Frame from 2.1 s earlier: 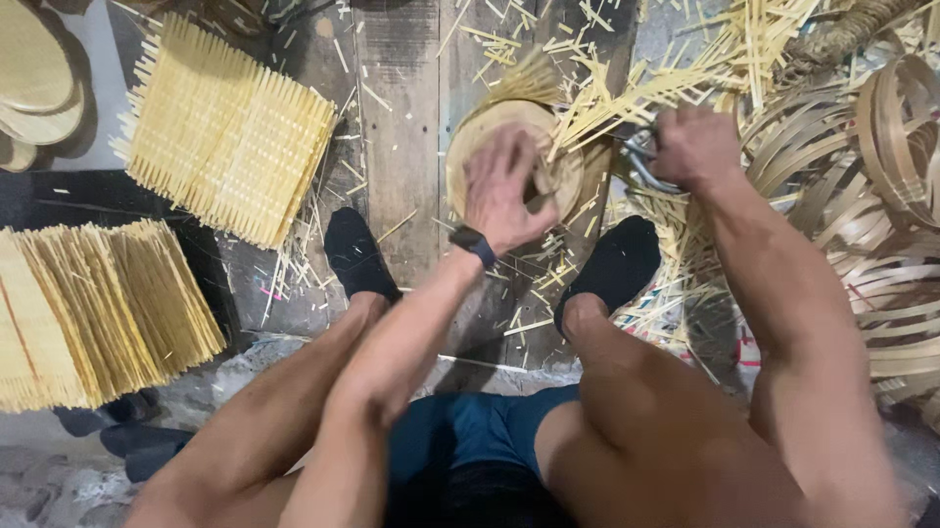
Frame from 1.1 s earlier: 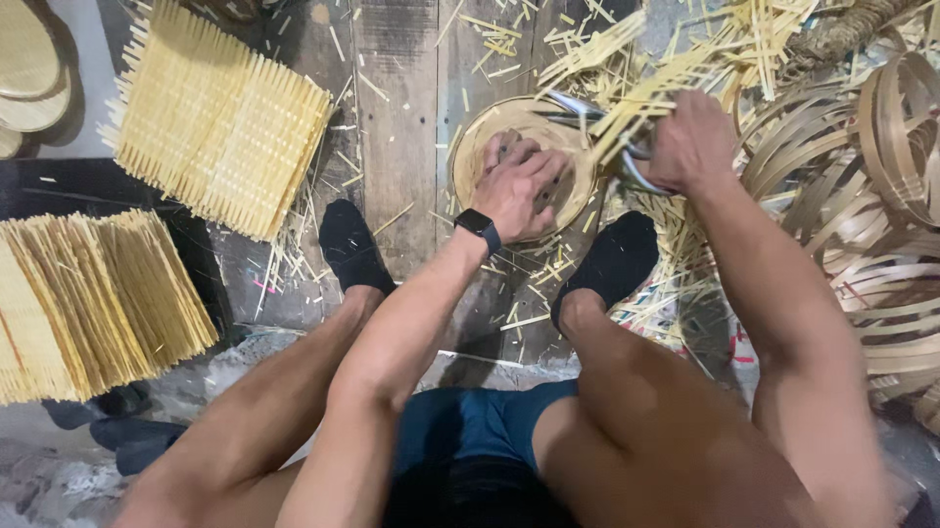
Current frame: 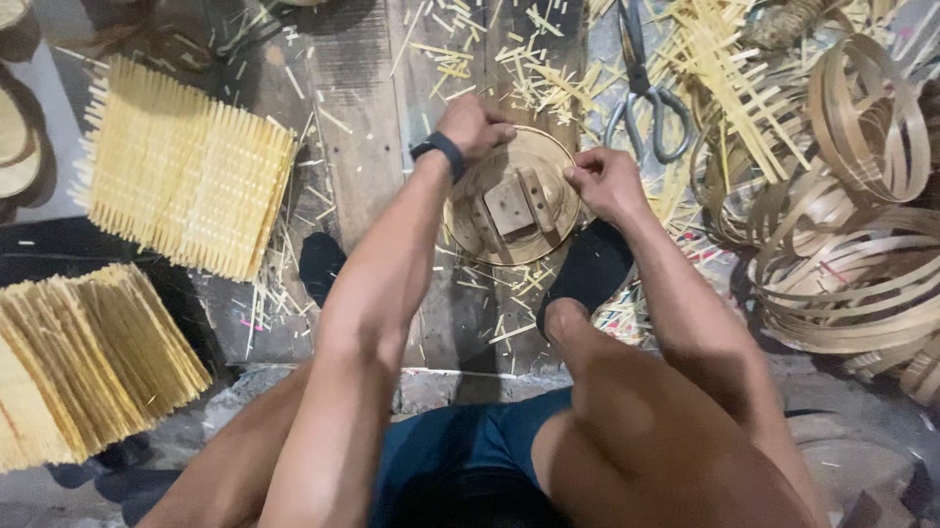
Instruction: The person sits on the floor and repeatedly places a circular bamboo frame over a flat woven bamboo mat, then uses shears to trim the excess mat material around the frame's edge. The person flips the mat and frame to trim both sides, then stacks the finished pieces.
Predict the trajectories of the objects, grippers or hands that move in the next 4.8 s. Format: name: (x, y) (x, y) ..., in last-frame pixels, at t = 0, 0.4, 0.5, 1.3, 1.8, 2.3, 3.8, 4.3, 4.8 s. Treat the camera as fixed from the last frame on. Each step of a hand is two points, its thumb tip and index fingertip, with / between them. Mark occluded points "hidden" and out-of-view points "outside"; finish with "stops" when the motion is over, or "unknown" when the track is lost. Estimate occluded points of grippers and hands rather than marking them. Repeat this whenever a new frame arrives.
round wooden mold with handle: (511, 198) (516, 198) (517, 198) (517, 172) (511, 167) (537, 155) (564, 218) (567, 227) (560, 225)
round woven bamboo tray: (511, 195) (519, 198) (519, 198) (513, 182) (504, 178) (501, 170) (415, 51) outside outside
left hand: (510, 131)/(507, 121) (520, 128)/(511, 112) (493, 127)/(484, 109) (471, 219)/(478, 211) (466, 213)/(464, 203) (478, 170)/(478, 138) (430, 140)/(451, 115) outside outside
right hand: (569, 172)/(576, 170) (573, 174)/(582, 181) (574, 183)/(582, 189) (567, 207)/(559, 210) (562, 197)/(571, 197) (538, 173)/(527, 160) (605, 228)/(574, 202) (611, 236)/(581, 218) (603, 231)/(572, 212)

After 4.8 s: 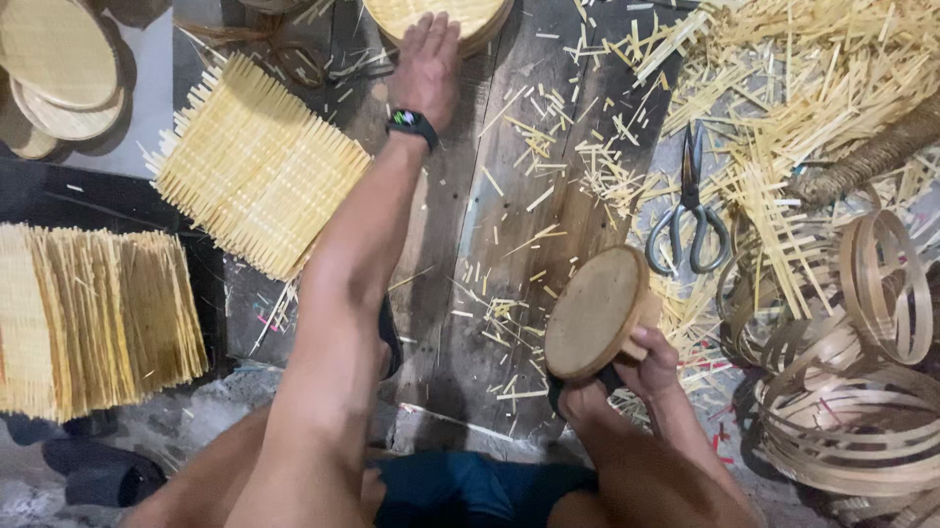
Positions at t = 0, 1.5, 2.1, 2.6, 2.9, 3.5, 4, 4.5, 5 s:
round wooden mold with handle: (599, 312) (531, 218) hidden hidden hidden hidden hidden hidden hidden
round woven bamboo tray: (435, 7) hidden hidden (458, 11) stops
woven bamboo mat: (257, 164) (365, 140) (542, 223) (531, 217) stops
single bamboo hoop: hidden hidden hidden hidden hidden hidden hidden (902, 309) (732, 242)
bunch of bamboo hoops: (884, 286) (884, 286) (884, 286) (884, 286) (889, 269) (876, 288) (924, 283) outside (856, 314)
left hand: (447, 65)/(458, 28) (399, 239)/(406, 208) (466, 222)/(459, 211) (460, 221)/(439, 198) (426, 203)/(397, 177) (408, 201)/(389, 182) (487, 220)/(467, 190) (830, 358)/(842, 341) (592, 217)/(609, 212)
right hand: (642, 329)/(610, 302) (630, 259)/(605, 258) (601, 251)/(607, 247) (853, 279)/(899, 274) (862, 324)/(882, 321) (833, 306)/(860, 307) (895, 324)/(908, 319) outside (882, 326)/(880, 304)

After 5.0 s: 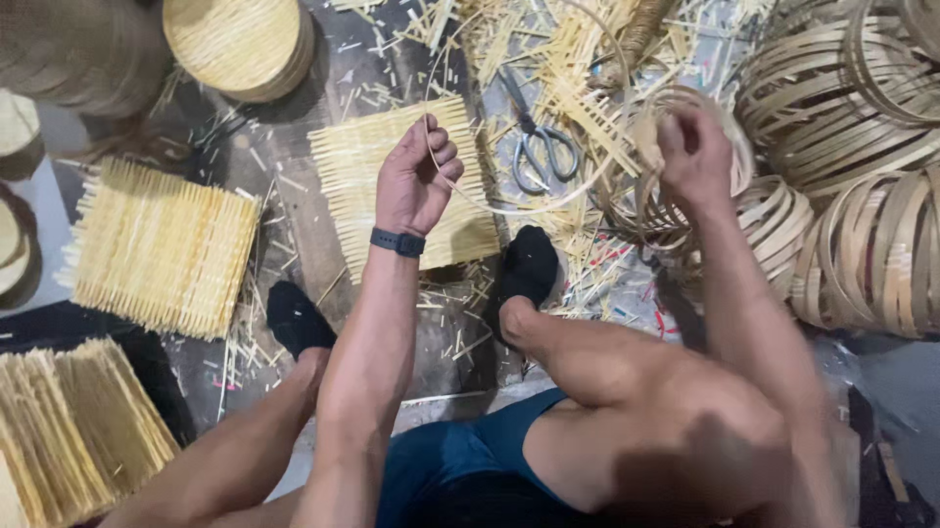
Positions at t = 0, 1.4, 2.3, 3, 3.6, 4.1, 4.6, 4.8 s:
woven bamboo mat: (404, 188) (404, 188) (404, 188) (404, 188) (418, 180) (418, 201) stops
single bamboo hoop: (526, 103) (409, 190) (413, 191) (411, 198) (413, 188) (416, 200) stops
left hand: (419, 130)/(431, 123) (349, 207)/(341, 193) (351, 202)/(343, 196) (362, 165)/(351, 151) (384, 130)/(383, 128) (392, 133)/(388, 144) (352, 184)/(361, 205) (353, 179)/(366, 197)
right hand: (669, 119)/(670, 111) (466, 167)/(466, 154) (469, 169)/(474, 158) (407, 249)/(402, 185) (398, 216)/(395, 176) (424, 126)/(435, 142) (339, 163)/(374, 158) (353, 154)/(376, 141)

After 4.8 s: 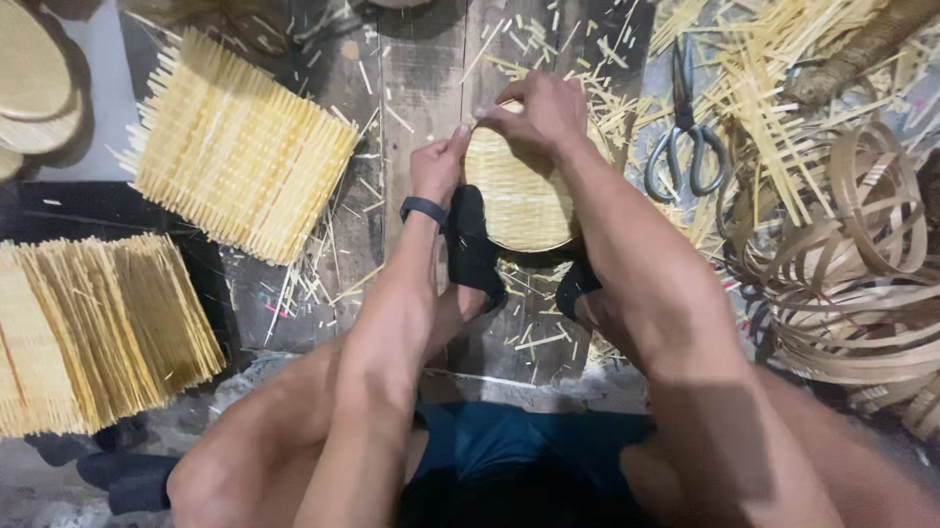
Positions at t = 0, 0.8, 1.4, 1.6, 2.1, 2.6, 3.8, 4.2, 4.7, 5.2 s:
large metal shears: (683, 120) (683, 120) (683, 120) (683, 120) (677, 137) (648, 183) (644, 160) (634, 153) (629, 150) (611, 146)
round wooden mold with handle: hidden (534, 184) (545, 170) (551, 166) (542, 160) (540, 175) (546, 184) (545, 179) (545, 185) (547, 191)
woven bamboo mat: (524, 176) (530, 175) (548, 165) (554, 162) (545, 160) (540, 172) (546, 184) (544, 179) (545, 185) (546, 189)
single bamboo hoop: (523, 176) (533, 183) (553, 169) (555, 169) (545, 163) (540, 176) (546, 184) (545, 180) (545, 185) (547, 191)
left hand: (464, 131)/(468, 152) (481, 245)/(490, 238) (413, 175)/(416, 160) (507, 181)/(486, 152) (558, 197)/(515, 129) (546, 217)/(541, 137) (540, 215)/(567, 154) (569, 210)/(538, 146) (563, 229)/(554, 163) (538, 243)/(562, 183)
right hand: (486, 110)/(511, 97) (545, 226)/(585, 143) (526, 202)/(559, 116) (563, 178)/(601, 114) (659, 185)/(673, 167) (618, 193)/(621, 211) (651, 177)/(682, 170) (651, 168)/(675, 167) (643, 169)/(674, 162) (628, 169)/(656, 151)

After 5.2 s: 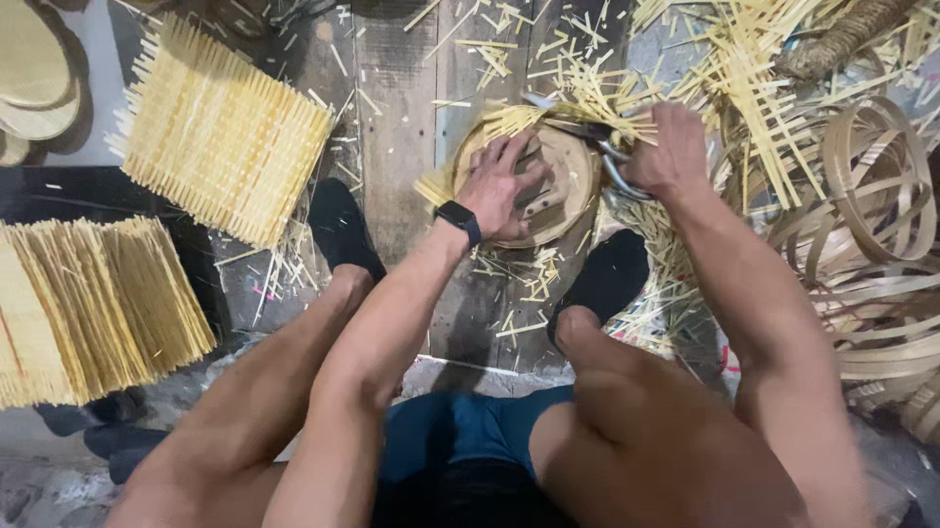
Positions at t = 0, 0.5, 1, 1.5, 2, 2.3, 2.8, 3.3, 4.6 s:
large metal shears: (599, 132) (602, 136) (615, 141) (610, 137) (597, 139) (608, 143) (696, 96) (681, 96) (681, 96)
round wooden mold with handle: (527, 179) (516, 172) (514, 180) (515, 180) (524, 185) (519, 188) (521, 184) (535, 199) (536, 187)
woven bamboo mat: (527, 176) (516, 172) (514, 177) (515, 179) (525, 184) (519, 188) (522, 182) (538, 194) (538, 186)
left hand: (518, 231)/(543, 171) (539, 203)/(509, 126) (519, 227)/(548, 149) (554, 213)/(530, 156) (532, 234)/(552, 188) (522, 244)/(547, 203) (548, 227)/(535, 178) (522, 132)/(519, 123) (488, 221)/(495, 220)
right hand: (619, 156)/(651, 137) (630, 152)/(657, 139) (638, 155)/(668, 141) (628, 153)/(659, 133) (630, 155)/(658, 137) (618, 165)/(653, 134) (659, 122)/(704, 115) (594, 167)/(602, 160) (587, 216)/(581, 215)

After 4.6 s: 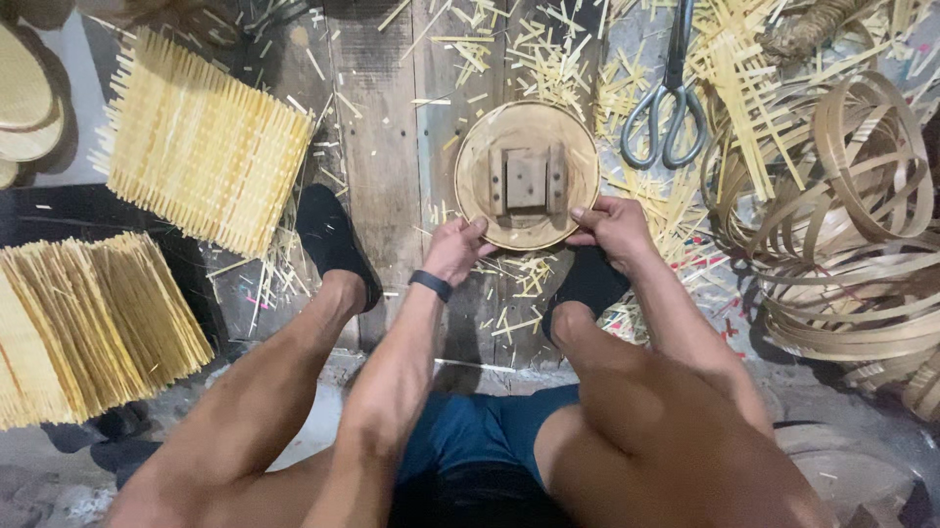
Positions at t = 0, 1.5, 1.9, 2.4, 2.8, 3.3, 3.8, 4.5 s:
round wooden mold with handle: (526, 176) (638, 173) (631, 179) (622, 177) (576, 164) (511, 134) (508, 129) hidden
woven bamboo mat: (526, 176) (443, 153) (447, 8) outside outside stops
single bamboo hoop: (526, 176) (443, 153) (447, 8) outside outside stops
woven bamboo mat: (204, 142) (204, 142) (204, 142) (204, 142) (204, 142) (204, 142) (198, 117) (497, 140)
left hand: (477, 213)/(485, 212) (512, 148)/(488, 122) (448, 119)/(465, 96) outside (452, 77)/(454, 69) (315, 138)/(298, 105) (278, 177)/(237, 151) (477, 237)/(509, 213)
right hand: (577, 205)/(570, 203) (663, 177)/(651, 157) (655, 180)/(647, 162) (644, 180)/(639, 162) (628, 159)/(584, 137) (561, 158)/(547, 167) (577, 177)/(566, 189) (593, 138)/(575, 142)

